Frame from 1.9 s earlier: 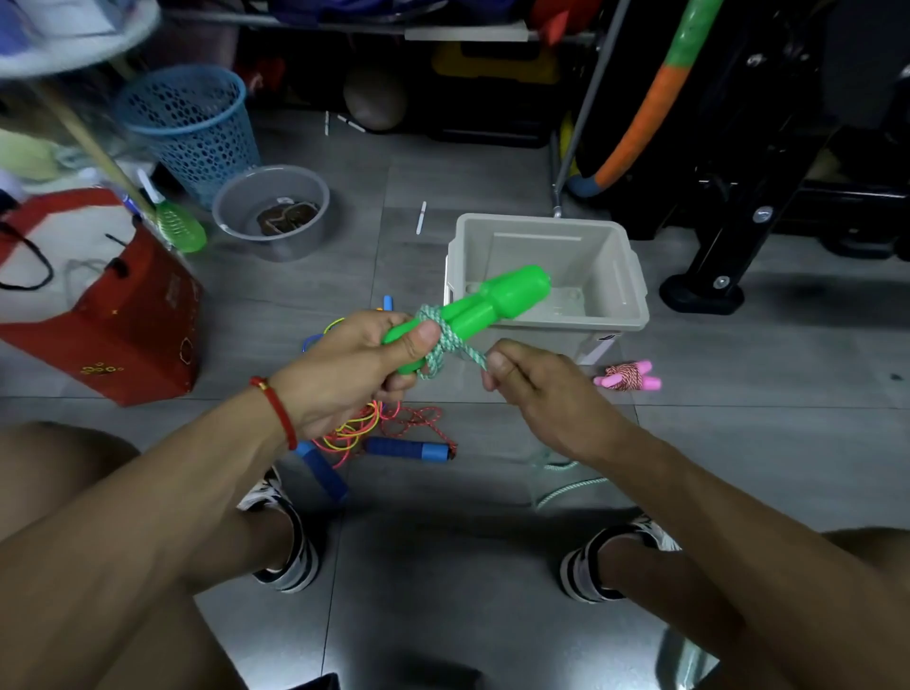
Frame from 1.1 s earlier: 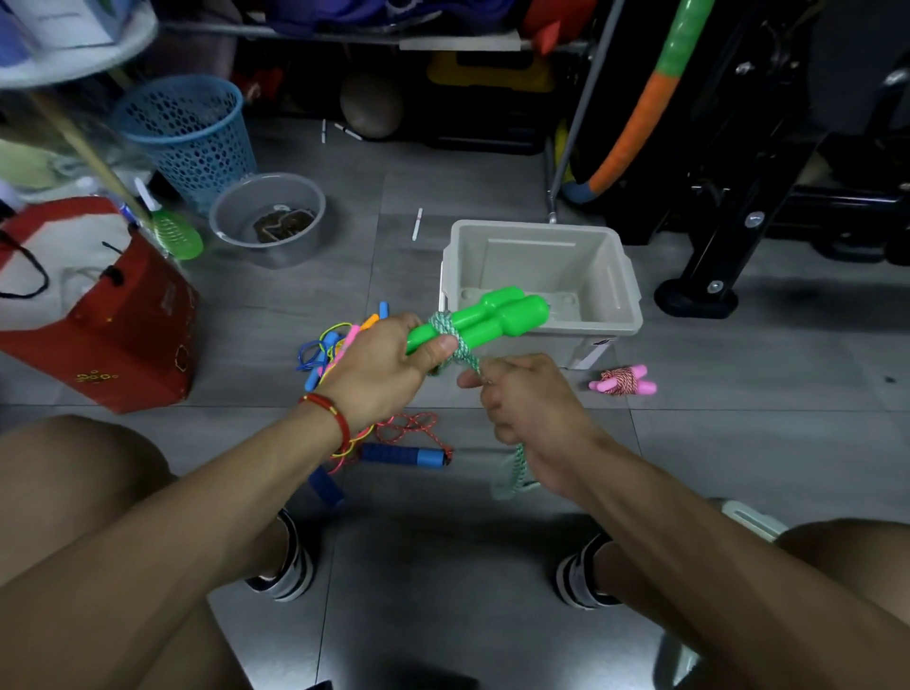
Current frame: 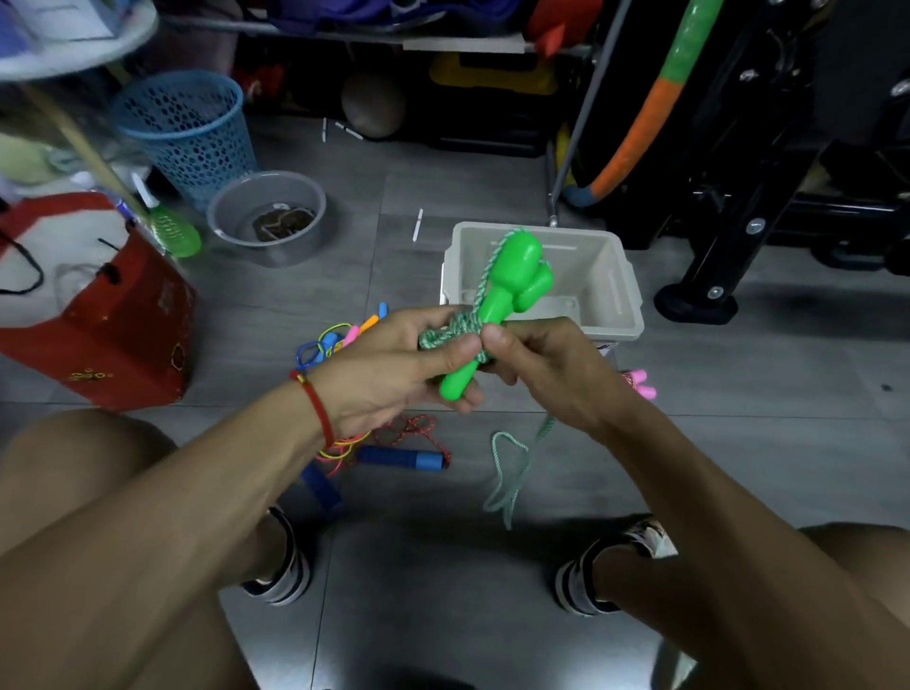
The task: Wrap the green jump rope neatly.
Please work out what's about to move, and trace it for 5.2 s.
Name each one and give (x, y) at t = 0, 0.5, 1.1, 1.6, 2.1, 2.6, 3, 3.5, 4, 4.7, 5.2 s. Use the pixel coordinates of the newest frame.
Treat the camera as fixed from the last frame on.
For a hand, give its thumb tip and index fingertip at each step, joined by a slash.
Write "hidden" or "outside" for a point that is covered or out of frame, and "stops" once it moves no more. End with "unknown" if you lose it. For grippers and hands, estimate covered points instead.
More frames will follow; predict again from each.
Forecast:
green jump rope: (479, 323) (450, 318) (479, 330) (464, 342) (436, 330) (458, 358) (464, 385) (477, 425) (436, 336) (480, 342) (457, 330)
left hand: (482, 344)/(495, 331) (459, 332)/(452, 300) (499, 362)/(484, 308) (478, 365)/(486, 341) (457, 349)/(435, 332) (464, 387)/(448, 348) (496, 416)/(471, 380) (481, 458)/(494, 410) (462, 349)/(442, 339) (468, 347)/(470, 314) (468, 346)/(485, 355)
right hand: (485, 326)/(489, 370) (499, 348)/(478, 372) (496, 291)/(522, 354) (473, 328)/(484, 377) (484, 357)/(473, 396) (499, 381)/(494, 370) (473, 393)/(491, 368) (504, 410)/(501, 407) (479, 384)/(461, 398) (492, 297)/(493, 348) (466, 333)/(465, 357)

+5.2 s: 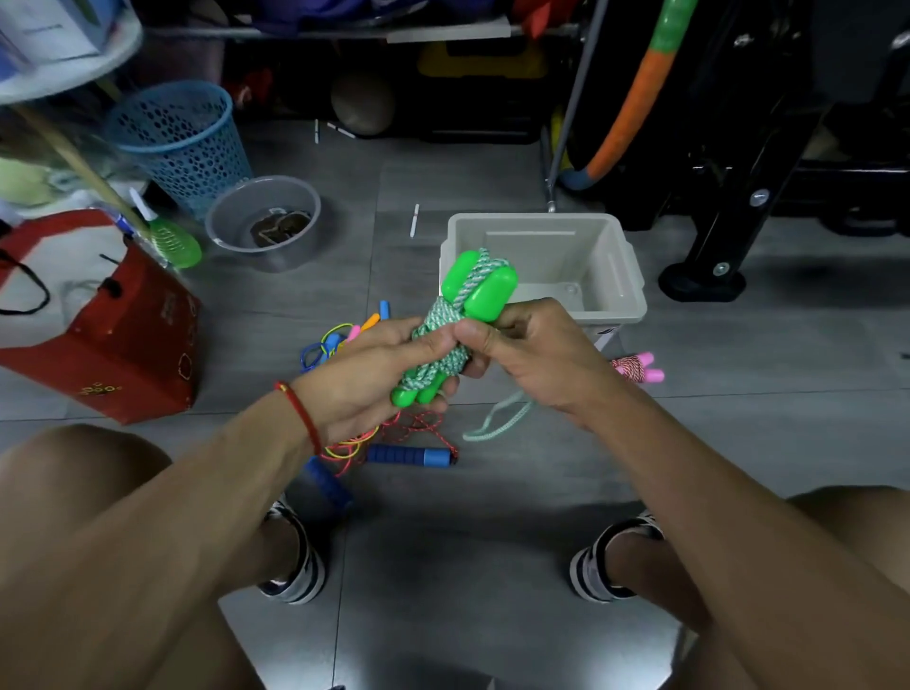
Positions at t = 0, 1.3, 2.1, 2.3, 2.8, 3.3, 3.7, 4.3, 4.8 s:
green jump rope: (445, 322) (419, 316) (442, 315) (452, 320) (439, 316) (442, 320) (449, 333) (441, 339) (447, 332)
left hand: (456, 337)/(476, 346) (433, 339)/(427, 300) (462, 335)/(431, 313) (433, 313)/(462, 320) (444, 319)/(449, 325) (455, 340)/(456, 326) (437, 321)/(461, 332) (452, 322)/(446, 333) (466, 332)/(434, 326)
right hand: (453, 323)/(455, 348) (462, 325)/(450, 357) (446, 307)/(469, 337) (479, 315)/(469, 320) (487, 327)/(471, 353) (436, 355)/(483, 374) (456, 355)/(454, 354) (486, 335)/(477, 361) (450, 343)/(477, 364)

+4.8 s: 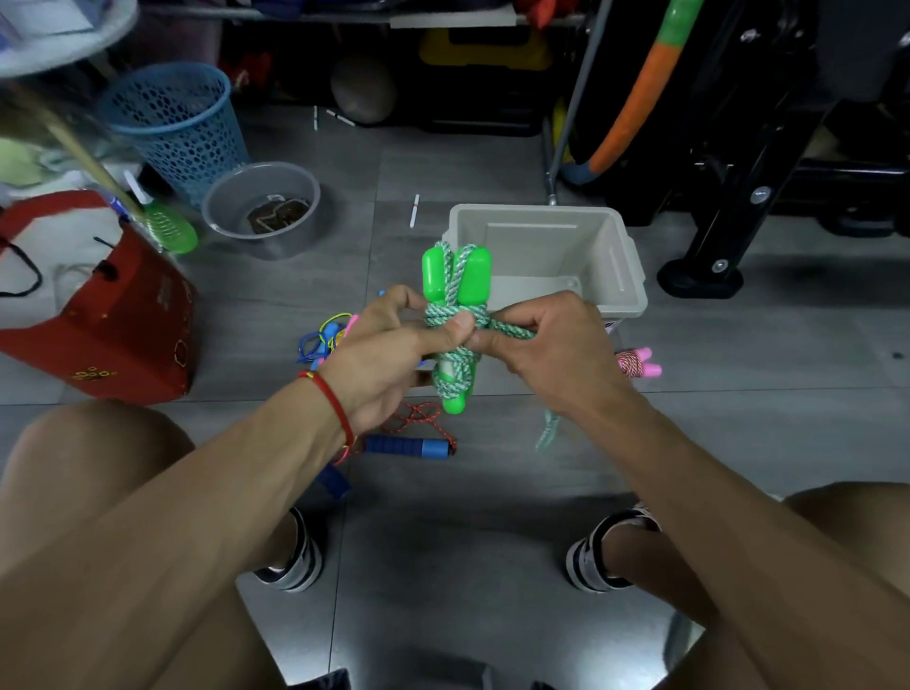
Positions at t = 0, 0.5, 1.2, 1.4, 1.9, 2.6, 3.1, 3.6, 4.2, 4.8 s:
green jump rope: (455, 319) (470, 326) (451, 306) (470, 310) (459, 320) (472, 304) (475, 309) (469, 298) (461, 311) (448, 318)
left hand: (475, 318)/(442, 312) (462, 304)/(495, 317) (476, 320)/(475, 305) (456, 300)/(476, 297) (460, 316)/(457, 316) (452, 293)/(448, 294) (461, 306)/(488, 315) (470, 310)/(462, 299) (458, 314)/(460, 333) (475, 330)/(439, 321)
right hand: (459, 330)/(484, 352) (488, 328)/(484, 344) (440, 339)/(478, 352) (466, 331)/(473, 330) (480, 329)/(497, 363) (486, 321)/(485, 309) (491, 324)/(488, 325) (461, 333)/(477, 355) (461, 343)/(477, 353) (436, 359)/(468, 357)

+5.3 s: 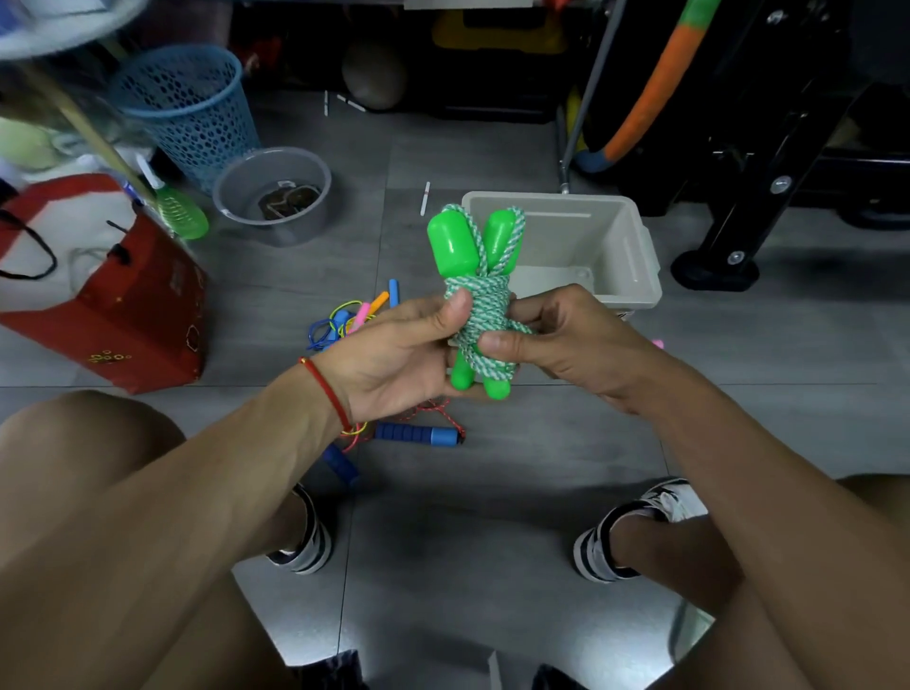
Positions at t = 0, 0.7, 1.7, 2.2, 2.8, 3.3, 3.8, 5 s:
green jump rope: (481, 304) (457, 298) (486, 290) (486, 305) (478, 277) (466, 265) (472, 254) (448, 284)
left hand: (482, 299)/(512, 311) (496, 306)/(496, 317) (459, 291)/(476, 300) (483, 313)/(505, 324) (457, 271)/(502, 275) (450, 264)/(490, 262) (453, 261)/(488, 265) (434, 290)/(461, 299)
right hand: (489, 348)/(475, 341) (450, 344)/(473, 334) (515, 319)/(497, 328) (517, 330)/(499, 333) (514, 285)/(523, 269) (508, 293)/(506, 269) (513, 286)/(512, 267) (478, 303)/(487, 294)

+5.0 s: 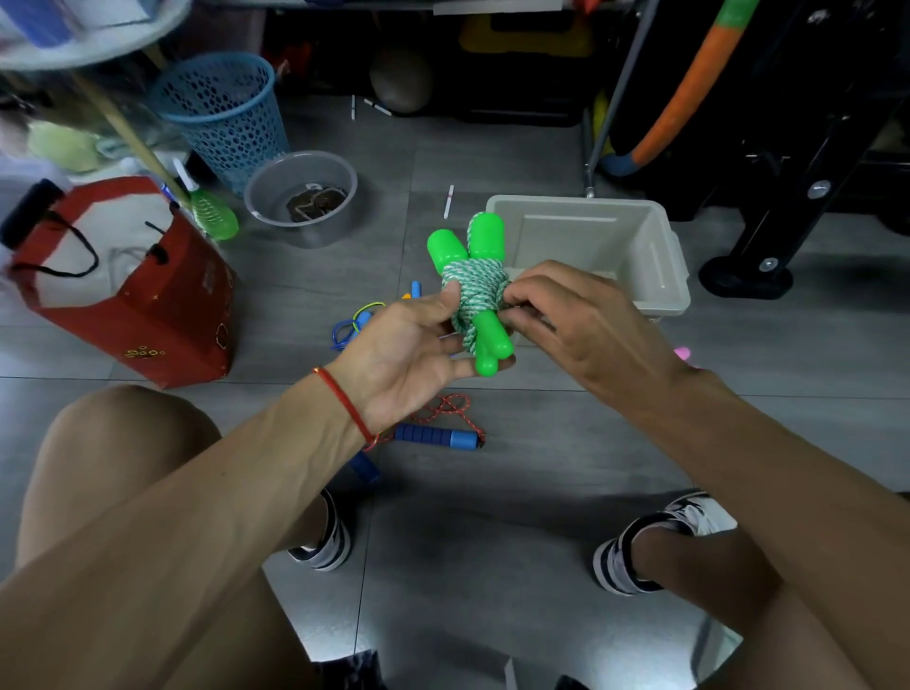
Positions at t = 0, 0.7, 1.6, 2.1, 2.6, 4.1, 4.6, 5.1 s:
green jump rope: (476, 289) (464, 285) (474, 272) (469, 264) (452, 261) (459, 251) (493, 248) (487, 279)
left hand: (463, 294)/(489, 303) (473, 299)/(485, 305) (463, 281)/(488, 297) (460, 277)/(488, 284) (453, 261)/(471, 276) (473, 265)/(453, 272) (489, 314)/(481, 251) (483, 302)/(479, 274)
right hand: (507, 308)/(516, 299) (497, 302)/(506, 302) (535, 272)/(535, 274) (514, 295)/(520, 291) (505, 319)/(516, 309) (485, 296)/(488, 282) (497, 283)/(499, 267) (509, 297)/(496, 282)

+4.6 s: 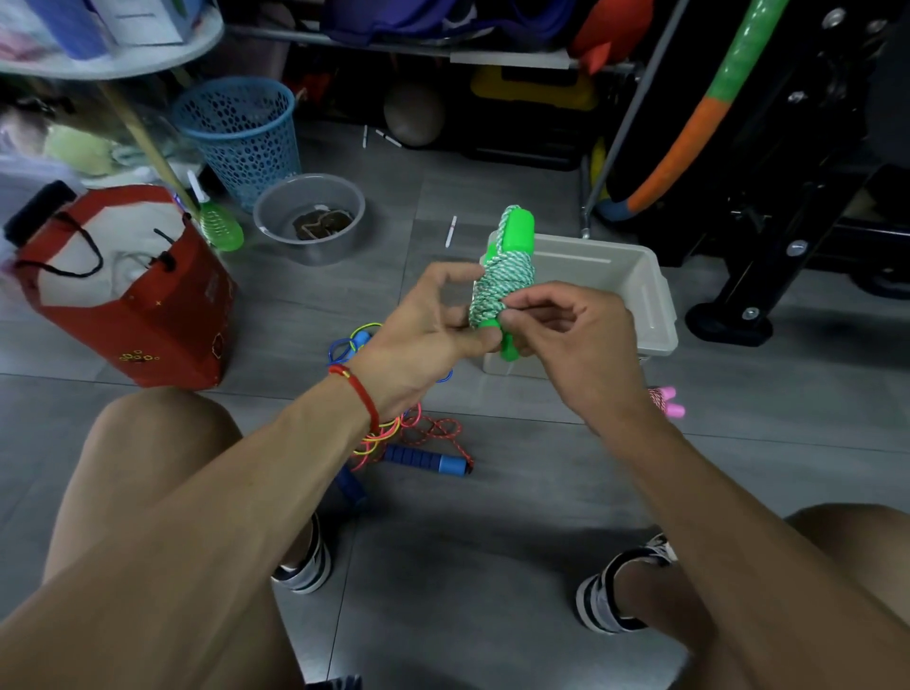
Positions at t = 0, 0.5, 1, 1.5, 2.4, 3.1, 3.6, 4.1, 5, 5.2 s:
green jump rope: (502, 282) (495, 310) (511, 370) (514, 380) (500, 362) (506, 357) (487, 362) (478, 369) (471, 358) (473, 352)
left hand: (494, 343)/(490, 283) (490, 331)/(487, 305) (487, 352)/(492, 321) (488, 359)/(501, 331) (483, 350)/(489, 324) (495, 349)/(497, 327) (479, 360)/(485, 336) (484, 355)/(485, 322) (468, 348)/(472, 324) (476, 348)/(480, 325)
right hand: (504, 314)/(507, 299) (514, 327)/(503, 313) (492, 345)/(511, 344) (501, 358)/(517, 356) (505, 349)/(511, 346) (508, 344)/(503, 328) (489, 364)/(497, 352) (480, 373)/(492, 359) (488, 359)/(500, 356) (493, 366)/(503, 359)

